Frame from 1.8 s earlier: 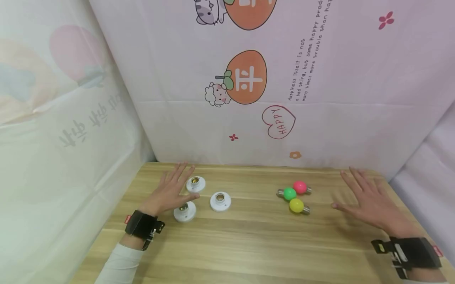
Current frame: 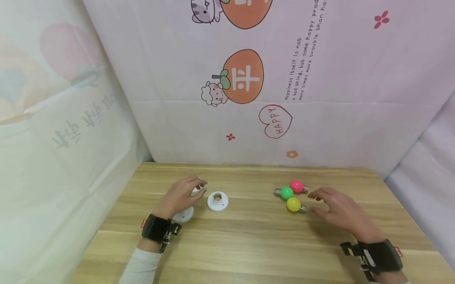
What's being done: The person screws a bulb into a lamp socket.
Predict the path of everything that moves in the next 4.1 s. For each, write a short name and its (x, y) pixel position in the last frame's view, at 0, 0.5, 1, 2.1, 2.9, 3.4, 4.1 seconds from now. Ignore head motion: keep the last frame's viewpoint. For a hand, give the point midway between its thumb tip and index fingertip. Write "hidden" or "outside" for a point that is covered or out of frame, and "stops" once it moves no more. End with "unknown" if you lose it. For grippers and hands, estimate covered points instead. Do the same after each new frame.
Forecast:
left hand: (210, 188) (218, 191) (223, 195) (227, 201) (222, 202) (223, 203) (227, 207)
right hand: (314, 204) (303, 205) (298, 209) (297, 208) (294, 209) stops

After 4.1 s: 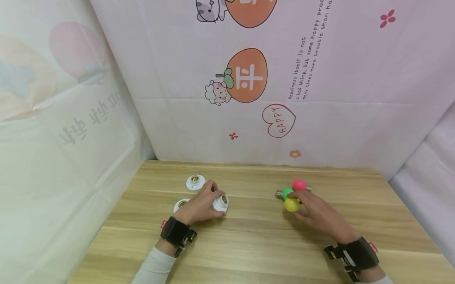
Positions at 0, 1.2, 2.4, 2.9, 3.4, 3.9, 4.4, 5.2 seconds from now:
yellow light bulb: (291, 204) (288, 202) (277, 201) (274, 200) (272, 199) (270, 199) (267, 201) (266, 202)
white lamp socket: (221, 203) (223, 201) (232, 201) (236, 202) (243, 202) (246, 203) (249, 205) (250, 206)
left hand: (229, 206) (233, 202) (242, 205) (247, 206) (253, 206) (256, 208) (259, 210) (259, 210)
right hand: (295, 205) (289, 203) (278, 202) (276, 201) (272, 201) (272, 201) (269, 203) (268, 202)

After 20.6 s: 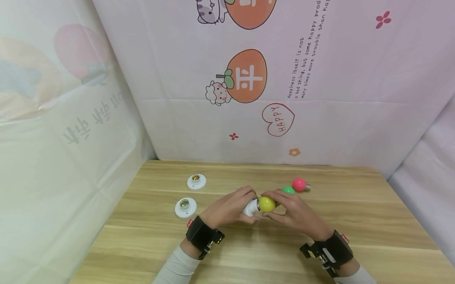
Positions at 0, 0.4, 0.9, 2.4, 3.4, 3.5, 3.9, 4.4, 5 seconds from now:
yellow light bulb: (267, 204) (268, 205) (268, 204) (277, 203) stops
white lamp socket: (251, 207) (253, 209) (253, 208) (273, 212) (276, 211) stops
left hand: (261, 212) (263, 213) (263, 212) (262, 209) (261, 209) (259, 208) (246, 205) (217, 203) (199, 206)
right hand: (267, 207) (268, 208) (268, 205) (279, 205) (280, 205) (279, 203) (287, 194) (292, 190) (293, 194)

